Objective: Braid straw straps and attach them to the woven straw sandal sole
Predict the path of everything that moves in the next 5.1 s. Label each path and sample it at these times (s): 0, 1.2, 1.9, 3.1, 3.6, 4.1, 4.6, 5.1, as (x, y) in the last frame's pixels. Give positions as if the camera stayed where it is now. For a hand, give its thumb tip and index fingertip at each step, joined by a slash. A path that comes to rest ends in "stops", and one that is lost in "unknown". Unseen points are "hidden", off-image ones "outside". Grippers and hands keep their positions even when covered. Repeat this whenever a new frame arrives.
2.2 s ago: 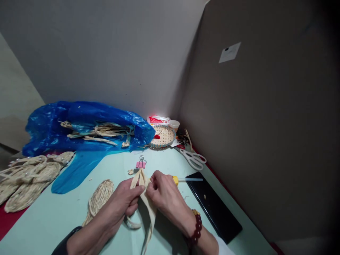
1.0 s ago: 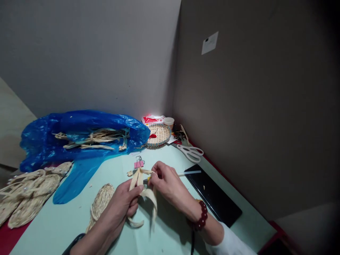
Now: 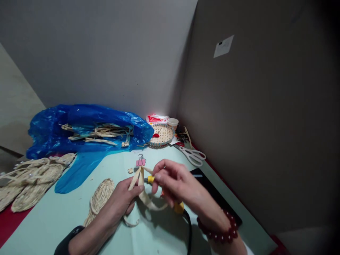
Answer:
straw strands with pink binder clip: (140, 179) (133, 183) (134, 183) (136, 183) (142, 178) (141, 179) (142, 173) (140, 174)
yellow hot glue gun: (169, 188) (168, 163) (171, 157) stops
left hand: (148, 185)/(144, 189) (140, 184)/(138, 188) (144, 187)/(142, 189) (139, 187)/(135, 203) (142, 189)/(149, 189) (147, 199)/(148, 203) (149, 170)/(145, 173) (143, 177)/(144, 175)
right hand: (153, 176)/(153, 180) (173, 172)/(173, 165) (137, 185)/(136, 183) (140, 172)/(142, 181) (143, 174)/(139, 179) (139, 173)/(136, 180) (142, 171)/(139, 178) (145, 175)/(142, 180)

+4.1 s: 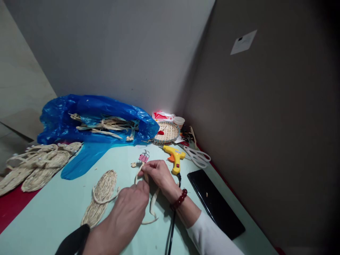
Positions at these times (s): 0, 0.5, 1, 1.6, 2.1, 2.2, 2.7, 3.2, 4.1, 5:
straw strands with pink binder clip: (143, 174) (145, 168) (143, 168) (144, 168) (144, 166) (144, 165) (143, 169) stops
left hand: (148, 193)/(149, 198) (152, 165)/(148, 168) (146, 172)/(147, 170) (150, 163)/(143, 169) (147, 167)/(143, 172) (147, 167)/(141, 172) (152, 170)/(148, 170) (150, 170)/(146, 175) (143, 193)/(153, 187) (149, 166)/(142, 168)
right hand: (142, 167)/(139, 174) (145, 166)/(142, 172) (148, 170)/(145, 175) (148, 169)/(146, 172) (147, 170)/(144, 172) (143, 178)/(138, 176) (146, 165)/(147, 164) (147, 166)/(146, 177) (147, 170)/(144, 178) (149, 172)/(144, 179)

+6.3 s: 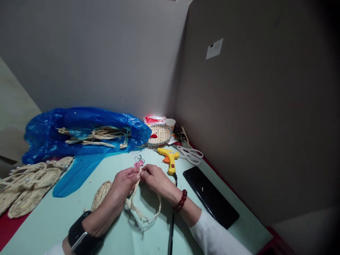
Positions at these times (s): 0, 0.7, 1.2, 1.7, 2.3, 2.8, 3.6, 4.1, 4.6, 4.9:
straw strands with pink binder clip: (139, 176) (142, 178) (143, 177) (145, 171) (142, 177) (139, 176) (140, 179) (139, 179) (142, 179) (142, 177)
left hand: (145, 176)/(142, 175) (142, 176)/(139, 184) (152, 201)/(156, 200) unknown
right hand: (141, 172)/(139, 177) (145, 175)/(145, 184) (144, 176)/(140, 184) (146, 173)/(146, 180) (146, 177)/(145, 188) (144, 195)/(141, 192) (144, 174)/(142, 184) (143, 176)/(141, 183) (143, 180)/(141, 186) (144, 179)/(143, 184)

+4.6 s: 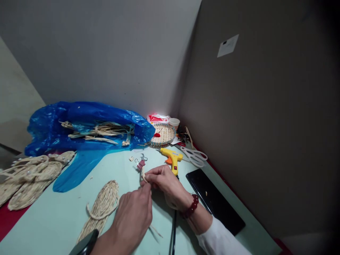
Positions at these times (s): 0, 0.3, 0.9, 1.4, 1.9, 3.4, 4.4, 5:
left hand: (148, 191)/(151, 194) (152, 184)/(152, 191) (150, 177)/(144, 184) (148, 176)/(138, 188) (147, 177)/(140, 186) (142, 175)/(141, 184) (145, 185)/(142, 190) (147, 185)/(142, 184)
right hand: (146, 179)/(143, 186) (146, 178)/(145, 183) (151, 180)/(147, 186) (146, 193)/(142, 193) (140, 195)/(139, 188) (145, 181)/(142, 189) (138, 211)/(134, 199) (144, 180)/(140, 187)

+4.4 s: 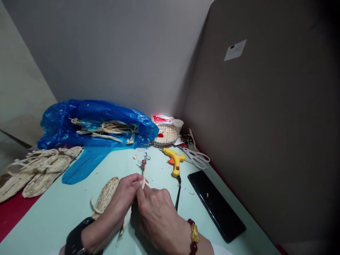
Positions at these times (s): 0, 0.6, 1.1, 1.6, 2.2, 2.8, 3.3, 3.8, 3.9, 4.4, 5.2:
left hand: (148, 182)/(145, 187) (151, 183)/(145, 181) (146, 182)/(145, 181) (144, 190)/(147, 200) (150, 191)/(150, 202) (152, 184)/(145, 194) (147, 183)/(144, 191) (147, 184)/(144, 194) (147, 184)/(142, 194) (145, 187)/(144, 196) (145, 195)/(150, 206)
right hand: (141, 207)/(137, 195) (147, 178)/(144, 184) (148, 181)/(147, 187) (148, 183)/(146, 188) (146, 181)/(148, 184) (154, 186)/(152, 192) (148, 209)/(140, 200) (145, 211)/(137, 202) (143, 204)/(139, 201) (144, 183)/(145, 192) (149, 185)/(151, 193)

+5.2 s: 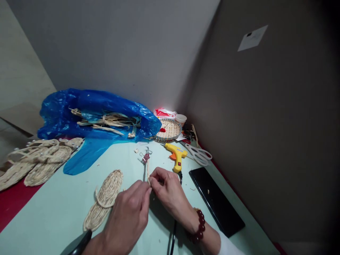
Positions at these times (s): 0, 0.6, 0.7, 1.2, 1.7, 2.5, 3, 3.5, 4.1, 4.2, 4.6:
left hand: (147, 189)/(151, 200) (148, 184)/(149, 190) (148, 176)/(148, 178) (156, 181)/(150, 185) (148, 183)/(152, 186) (150, 179)/(144, 174) (148, 184)/(147, 176) (151, 194)/(153, 206) (153, 177)/(149, 184) (153, 178)/(149, 186) (153, 185)/(147, 192)
right hand: (151, 179)/(152, 187) (150, 179)/(152, 182) (152, 177)/(153, 181) (153, 182)/(152, 188) (150, 211)/(140, 203) (145, 180)/(141, 184) (147, 181)/(145, 190) (150, 184)/(149, 194) (148, 178)/(146, 191) (148, 181)/(147, 193) (151, 196)/(150, 200)

